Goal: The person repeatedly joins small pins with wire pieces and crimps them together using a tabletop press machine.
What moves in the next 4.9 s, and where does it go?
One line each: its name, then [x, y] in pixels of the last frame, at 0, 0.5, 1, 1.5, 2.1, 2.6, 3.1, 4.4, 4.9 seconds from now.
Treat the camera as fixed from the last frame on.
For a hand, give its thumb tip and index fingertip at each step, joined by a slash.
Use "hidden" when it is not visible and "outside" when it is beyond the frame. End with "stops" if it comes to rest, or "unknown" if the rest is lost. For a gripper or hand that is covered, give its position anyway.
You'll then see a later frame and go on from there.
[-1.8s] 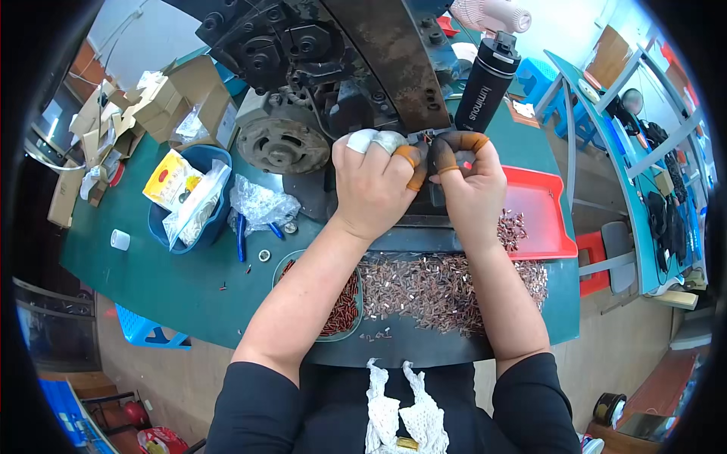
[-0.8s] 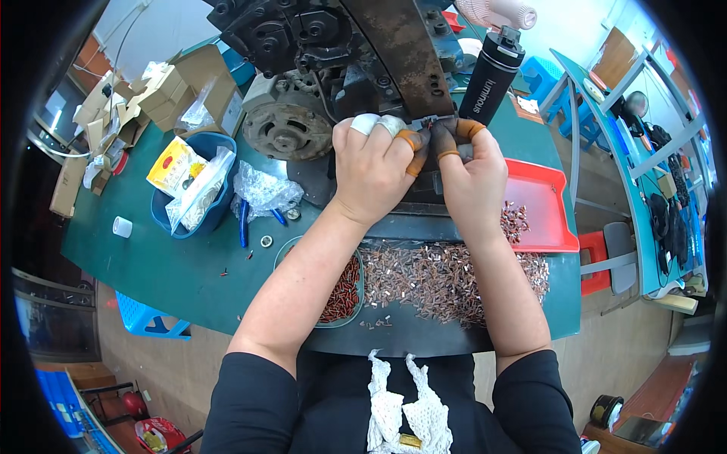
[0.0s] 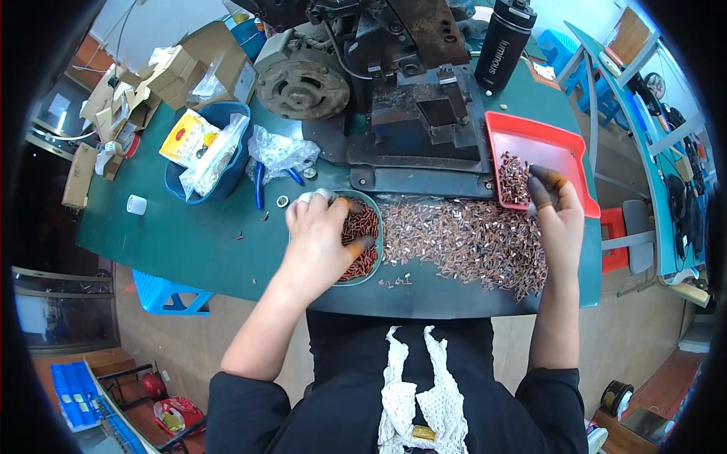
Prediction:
small red pin: hidden [380, 236] [430, 256] [410, 249] [418, 240] [418, 232] [423, 207] [446, 80] [445, 79]
left hand: [359, 236]/[353, 216] [368, 244]/[370, 233] [419, 266]/[418, 250] [405, 259]/[397, 249] [411, 251]/[404, 239] [410, 242]/[406, 230] [410, 214]/[408, 205] [438, 105]/[436, 94] [438, 103]/[434, 91]
right hand: [531, 179]/[533, 168] [412, 239]/[408, 230] [443, 272]/[446, 263] [456, 306]/[455, 296] [462, 307]/[463, 300] [457, 330]/[457, 314] [467, 291]/[478, 284] [458, 92]/[462, 86] [456, 94]/[456, 86]

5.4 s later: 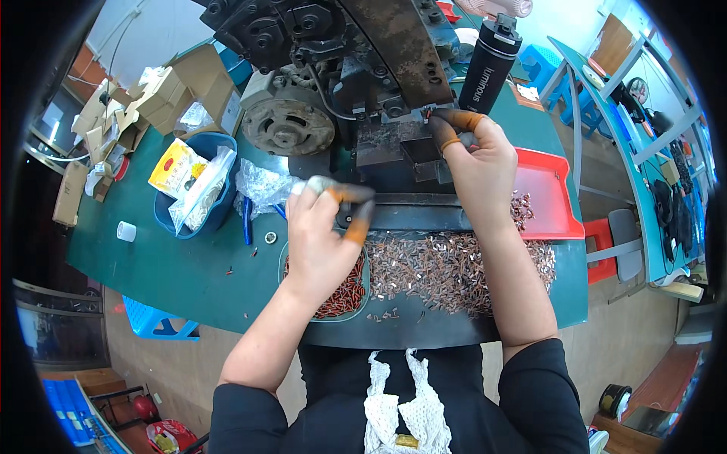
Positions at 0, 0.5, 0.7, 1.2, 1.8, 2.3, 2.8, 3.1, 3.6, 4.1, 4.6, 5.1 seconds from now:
small red pin: hidden hidden hidden hidden [397, 291] [401, 236] [429, 124] [432, 116] [431, 116] [450, 154] hidden hidden
small copper contact piece: hidden hidden hidden hidden hidden [448, 191] [433, 117] [435, 112] [434, 113] [452, 154] hidden hidden
left hand: [366, 208]/[363, 200] [355, 268]/[345, 250] [347, 258]/[344, 253] [372, 285]/[377, 264] [393, 298]/[388, 287] [392, 247]/[382, 237] [416, 144]/[409, 134] [416, 139]/[414, 135] [417, 139]/[416, 130] [395, 183]/[394, 167] [347, 262]/[340, 252] [345, 274]/[345, 262]
right hand: [438, 125]/[446, 115] [498, 160]/[504, 148] [500, 205]/[512, 185] [381, 273]/[375, 277] [435, 319]/[432, 310] [458, 199]/[462, 195] [450, 125]/[467, 105] [441, 119]/[464, 112] [445, 120]/[466, 106] [459, 153]/[490, 130] [498, 223]/[503, 201] [367, 267]/[368, 258]

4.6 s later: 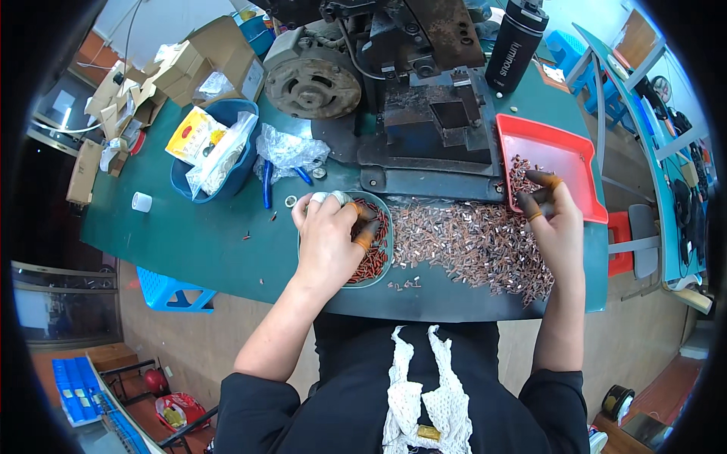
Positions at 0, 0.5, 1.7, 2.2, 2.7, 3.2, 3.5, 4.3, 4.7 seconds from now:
small red pin: hidden [377, 223] [391, 261] [390, 252] [396, 244] [449, 112] [454, 91] [459, 83] [457, 81]
small copper contact piece: hidden hidden hidden hidden hidden [477, 89] [466, 80] stops
left hand: [369, 229]/[363, 218] [367, 239]/[367, 226] [388, 264]/[375, 251] [388, 261]/[380, 248] [394, 255]/[385, 244] [436, 134]/[430, 121] [445, 115]/[439, 104] [452, 106]/[450, 96] [447, 106]/[443, 97]
right hand: [524, 197]/[530, 175] [391, 233]/[392, 224] [427, 283]/[429, 274] [449, 275]/[446, 266] [453, 323]/[448, 307] [486, 98]/[481, 93] [473, 89]/[475, 81] [471, 90]/[475, 85] [467, 94]/[472, 91]

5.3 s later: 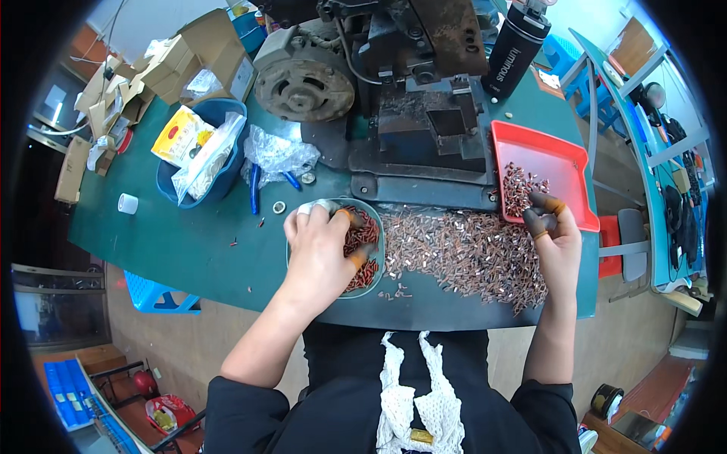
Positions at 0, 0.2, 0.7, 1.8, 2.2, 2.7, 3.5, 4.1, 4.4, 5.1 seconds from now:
small red pin: hidden hidden [386, 247] [386, 256] [390, 257] [398, 247] [453, 97] [454, 125] [448, 100] [457, 92]
small copper contact piece: hidden hidden hidden hidden hidden hidden [457, 94] [457, 133] [472, 106] [462, 93]
left hand: [361, 249]/[353, 226] [356, 237]/[355, 231] [378, 259]/[376, 244] [382, 268]/[374, 255] [384, 270]/[376, 258] [394, 254]/[385, 243] [441, 122]/[432, 112] [444, 139]/[437, 124] [433, 118]/[427, 103] [445, 114]/[445, 109]
right hand: [529, 213]/[534, 199] [500, 228]/[503, 214] [391, 252]/[388, 248] [426, 313]/[421, 307] [422, 334]/[419, 308] [447, 286]/[456, 279] [466, 98]/[467, 95] [458, 144]/[458, 138] [484, 107]/[478, 103] [471, 100]/[473, 99]

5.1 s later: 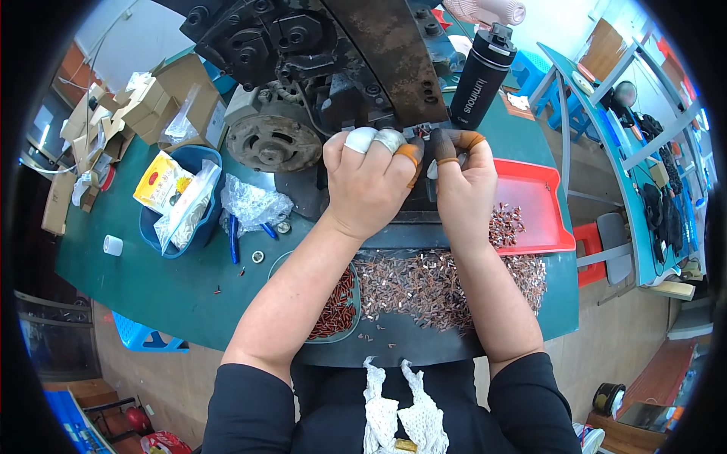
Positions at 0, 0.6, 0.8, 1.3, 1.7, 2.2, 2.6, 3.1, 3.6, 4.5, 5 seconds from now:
small red pin: hidden hidden hidden hidden hidden hidden [376, 294] [396, 307] [375, 302] [414, 218] [419, 141]
small copper contact piece: hidden hidden hidden hidden hidden hidden hidden hidden hidden [450, 181] [423, 136]
left hand: [411, 157]/[410, 155] [412, 154]/[409, 153] [412, 155]/[410, 153] [408, 165]/[401, 160] [345, 284]/[334, 260] [335, 285]/[335, 276] [367, 304]/[364, 288] [386, 316]/[384, 304] [372, 313]/[364, 303] [399, 229]/[399, 219] [407, 164]/[400, 159]
right hand: [436, 140]/[439, 138] [437, 145]/[440, 138] [439, 146]/[440, 138] [434, 140]/[434, 133] [512, 203]/[517, 194] [438, 272]/[436, 259] [386, 295]/[383, 297] [421, 321]/[419, 316] [434, 362]/[432, 347] [458, 190]/[466, 166] [435, 136]/[451, 114]

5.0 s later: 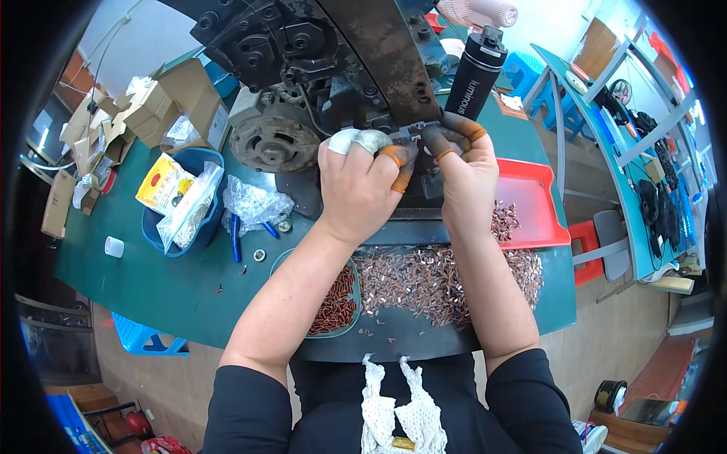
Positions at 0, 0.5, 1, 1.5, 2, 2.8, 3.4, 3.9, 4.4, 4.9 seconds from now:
small red pin: [413, 141] [415, 135] [417, 132] [417, 132] [504, 204] [448, 268] [449, 270] [440, 265] hidden hidden
small copper contact piece: [418, 136] [419, 130] [420, 129] [420, 128] [504, 204] [450, 267] [451, 268] [441, 264] hidden hidden
left hand: [403, 163]/[396, 158] [407, 159]/[398, 158] [405, 155]/[405, 150] [404, 156]/[401, 154] [354, 259]/[350, 242] [441, 283]/[436, 271] [441, 282]/[437, 271] [427, 281]/[425, 265] [329, 285]/[321, 268] [341, 293]/[339, 284]
right hand: [429, 135]/[444, 115] [426, 141]/[454, 107] [428, 139]/[456, 104] [426, 139]/[454, 106] [500, 211]/[522, 173] [454, 276]/[480, 227] [454, 275]/[481, 230] [446, 276]/[466, 230] [514, 226]/[519, 210] [387, 294]/[381, 283]

